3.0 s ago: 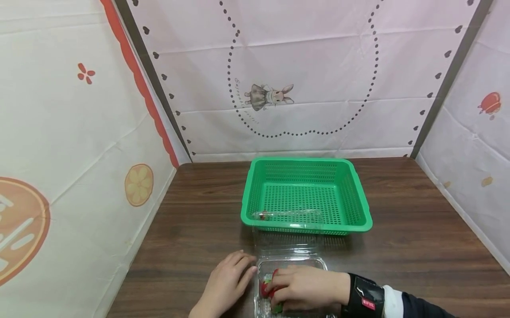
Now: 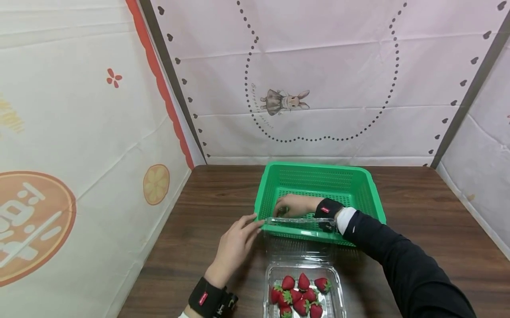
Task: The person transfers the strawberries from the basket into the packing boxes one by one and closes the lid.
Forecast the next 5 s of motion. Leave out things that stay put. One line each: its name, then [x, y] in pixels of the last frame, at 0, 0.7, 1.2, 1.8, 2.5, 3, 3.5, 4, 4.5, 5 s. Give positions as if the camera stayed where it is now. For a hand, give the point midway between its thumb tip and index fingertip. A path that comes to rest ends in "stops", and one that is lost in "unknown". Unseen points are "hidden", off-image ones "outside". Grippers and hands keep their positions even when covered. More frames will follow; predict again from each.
red strawberry: [281, 211] [296, 179] [305, 171] [300, 206] [316, 273] [321, 285] stops
left hand: [252, 226] [251, 227] [253, 248] [258, 267] [261, 268] [262, 268] [262, 268] [262, 267] [253, 251] [245, 223]
right hand: [267, 218] [279, 185] [290, 179] [293, 220] [305, 284] [308, 292] [307, 291] [306, 290] [301, 266] [299, 229]

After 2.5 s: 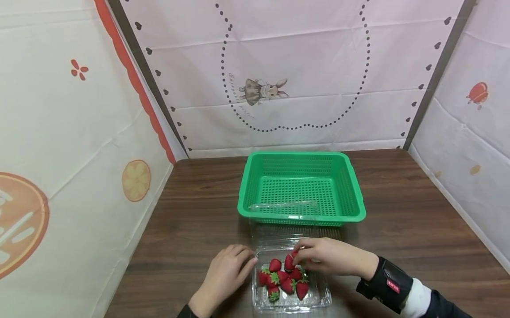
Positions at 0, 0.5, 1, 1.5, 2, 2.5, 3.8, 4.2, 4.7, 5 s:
red strawberry: [297, 255] [303, 267] stops
left hand: [246, 257] [247, 256] [247, 256] [247, 256] [238, 240] [228, 214] [232, 214] stops
right hand: [288, 267] [292, 274] [291, 274] [290, 273] [284, 250] [280, 215] [271, 180] [257, 196] [249, 212] [246, 213]

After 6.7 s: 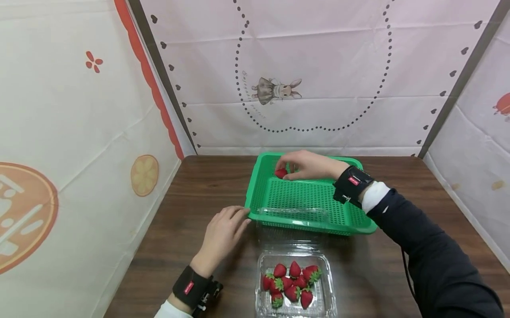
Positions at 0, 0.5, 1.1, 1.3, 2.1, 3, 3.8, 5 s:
clear plastic clamshell box: [295, 273] [295, 273] [295, 273] [295, 273] [295, 273] [295, 273] [295, 273] [293, 262]
red strawberry: [281, 172] [289, 177] [285, 245] [284, 269] [281, 291] [287, 269] stops
left hand: [241, 215] [240, 224] [243, 240] [246, 249] [251, 259] [251, 258] [251, 256] [247, 215]
right hand: [270, 177] [276, 179] [272, 230] [271, 251] [269, 275] [289, 259] [313, 250] [319, 216]

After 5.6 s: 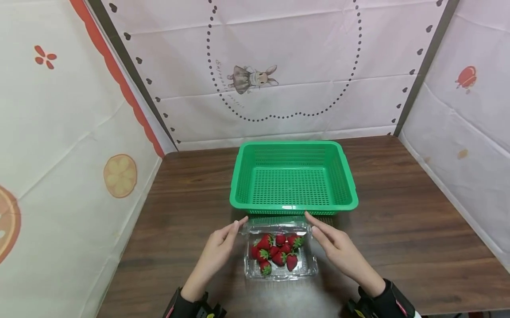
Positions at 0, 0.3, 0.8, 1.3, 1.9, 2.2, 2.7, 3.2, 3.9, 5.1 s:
left hand: [234, 218] [237, 230] [245, 243] [245, 243] [247, 235] [239, 229] [239, 234] [238, 235] [239, 233] [237, 264]
right hand: [298, 220] [300, 240] [297, 250] [301, 249] [300, 265] [300, 265] [301, 265] [301, 266] [301, 239] [299, 238]

